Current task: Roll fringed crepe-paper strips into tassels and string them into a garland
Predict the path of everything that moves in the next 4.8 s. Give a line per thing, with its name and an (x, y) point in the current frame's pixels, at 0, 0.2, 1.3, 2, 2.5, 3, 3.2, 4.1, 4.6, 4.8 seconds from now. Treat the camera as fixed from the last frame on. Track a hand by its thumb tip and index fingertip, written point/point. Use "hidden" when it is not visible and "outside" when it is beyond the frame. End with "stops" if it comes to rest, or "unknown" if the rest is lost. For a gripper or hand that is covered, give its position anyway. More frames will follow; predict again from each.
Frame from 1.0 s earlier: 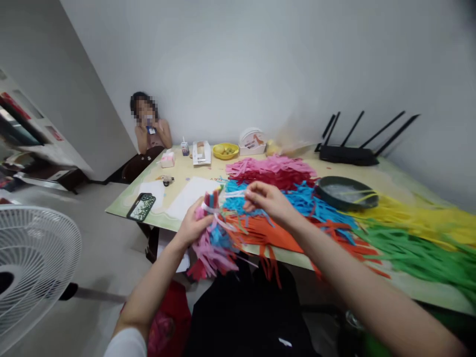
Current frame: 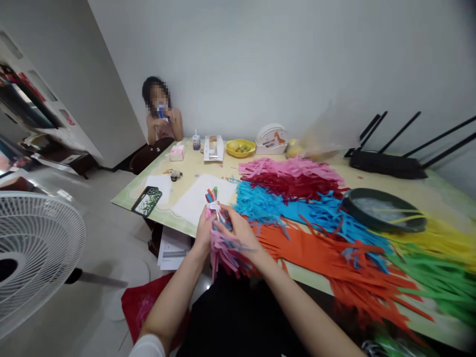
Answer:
multicolored tassel garland bundle with white ribbon: (225, 238) (227, 229) hidden (241, 206) stops
white garland packaging box: hidden hidden (174, 250) (177, 256) (145, 272) (241, 272) (255, 284) (251, 284) (250, 285) (247, 277)
left hand: (221, 213)/(220, 203) (220, 207)/(221, 202) (162, 238)/(160, 239) (168, 254)/(164, 254) (147, 277)/(148, 285) (202, 276)/(201, 258) (230, 245)/(225, 228) (223, 242)/(215, 234) (213, 234)/(216, 246) (208, 229)/(208, 243)

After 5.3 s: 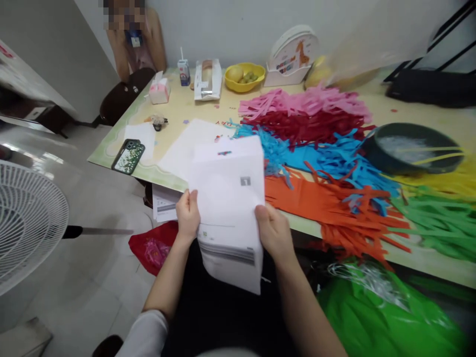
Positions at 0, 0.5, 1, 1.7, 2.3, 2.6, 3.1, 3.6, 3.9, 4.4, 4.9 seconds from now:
white garland packaging box: (229, 210) (228, 190) (247, 215) (237, 234) (232, 238) (232, 247) (230, 257) (223, 262) (221, 264) (223, 266) (224, 256)
left hand: (195, 191)/(194, 205) (197, 195)/(195, 211) (208, 217)/(210, 224) (211, 202)/(203, 202) (207, 204)/(201, 199) (207, 204)/(203, 200) (200, 211)/(211, 214) (221, 219)/(220, 214) (221, 225)/(215, 217) (225, 215)/(224, 217) (203, 228)/(198, 231)
right hand: (256, 206)/(262, 226) (260, 208)/(264, 229) (290, 198)/(287, 216) (276, 209)/(277, 211) (269, 212)/(271, 205) (267, 212)/(269, 208) (257, 218)/(249, 222) (241, 222)/(231, 223) (239, 223)/(228, 223) (243, 220)/(234, 219) (247, 214)/(240, 214)

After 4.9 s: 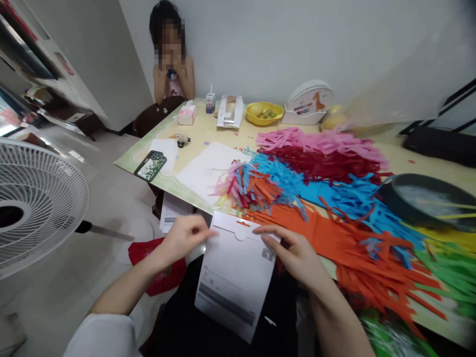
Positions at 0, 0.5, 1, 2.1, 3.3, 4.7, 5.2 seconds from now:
white garland packaging box: (236, 274) (232, 277) (217, 260) (212, 252) (218, 254) (151, 223) (150, 222)
left hand: (219, 241)/(213, 243) (214, 211)/(211, 221) (225, 214)/(225, 224) (213, 224)/(211, 227) (231, 222)/(227, 228) (180, 213)/(181, 218) (180, 211)/(181, 217)
right hand: (262, 235)/(254, 234) (266, 236)/(256, 243) (243, 237)/(242, 239) (255, 238)/(251, 226) (238, 237)/(244, 246) (196, 197)/(193, 191) (201, 189)/(198, 182)

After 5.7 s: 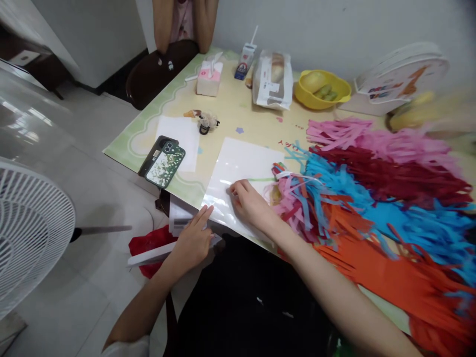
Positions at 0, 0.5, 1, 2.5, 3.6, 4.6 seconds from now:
multicolored tassel garland bundle with white ribbon: (312, 206) (312, 206) (312, 206) (312, 206) (310, 219) outside
white garland packaging box: (168, 252) (169, 257) (168, 261) (243, 315) (230, 194) (235, 199)
glossy white sticker sheet: (240, 183) (243, 186) (245, 189) (281, 191) stops
left hand: (212, 234)/(211, 243) (213, 234)/(212, 243) (214, 232)/(211, 238) (157, 256)/(163, 229) (242, 229)/(243, 217) (246, 229)/(248, 217)
right hand: (238, 198)/(228, 195) (235, 197)/(225, 194) (243, 187)/(238, 178) (289, 328)/(263, 279) (326, 231)/(311, 207) outside

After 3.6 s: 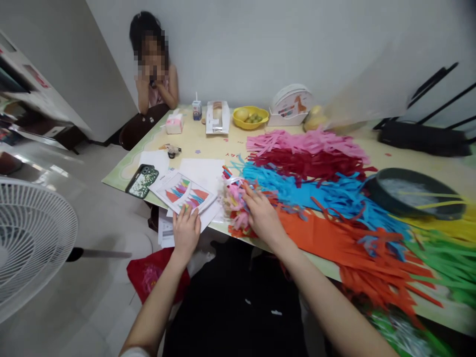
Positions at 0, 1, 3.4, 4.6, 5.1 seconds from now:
multicolored tassel garland bundle with white ribbon: (244, 203) (289, 191) hidden hidden hidden
white garland packaging box: (186, 194) (187, 196) (216, 223) (253, 251) (263, 282)
left hand: (197, 218)/(199, 210) (198, 216)/(200, 209) (174, 220)/(172, 206) (250, 256)/(238, 241) (235, 240)/(225, 225)
right hand: (251, 208)/(238, 193) (297, 195)/(280, 190) unknown

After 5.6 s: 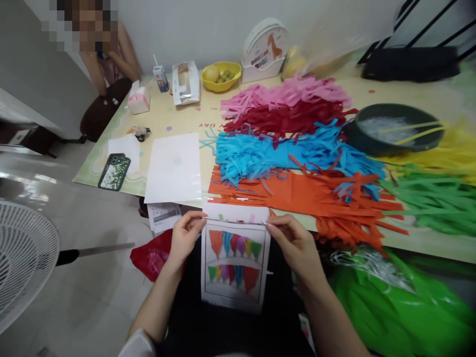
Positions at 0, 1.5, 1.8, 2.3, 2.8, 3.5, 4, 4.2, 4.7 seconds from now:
white garland packaging box: (234, 258) (235, 268) (236, 266) (237, 270) (236, 273) (220, 261) (162, 250) (166, 242) (164, 236)
left hand: (206, 219)/(206, 217) (214, 229)/(216, 226) (218, 226)/(220, 219) (216, 229)/(221, 227) (208, 231)/(223, 228) (215, 243)/(221, 230) (171, 230)/(177, 229) (177, 221)/(182, 222) (177, 217)/(181, 220)
right hand: (267, 225)/(268, 227) (262, 233)/(254, 229) (261, 230)/(253, 225) (261, 235)/(251, 232) (265, 240)/(251, 236) (245, 243)/(230, 238) (199, 197)/(197, 190) (194, 193)/(190, 184) (185, 186)/(180, 178)

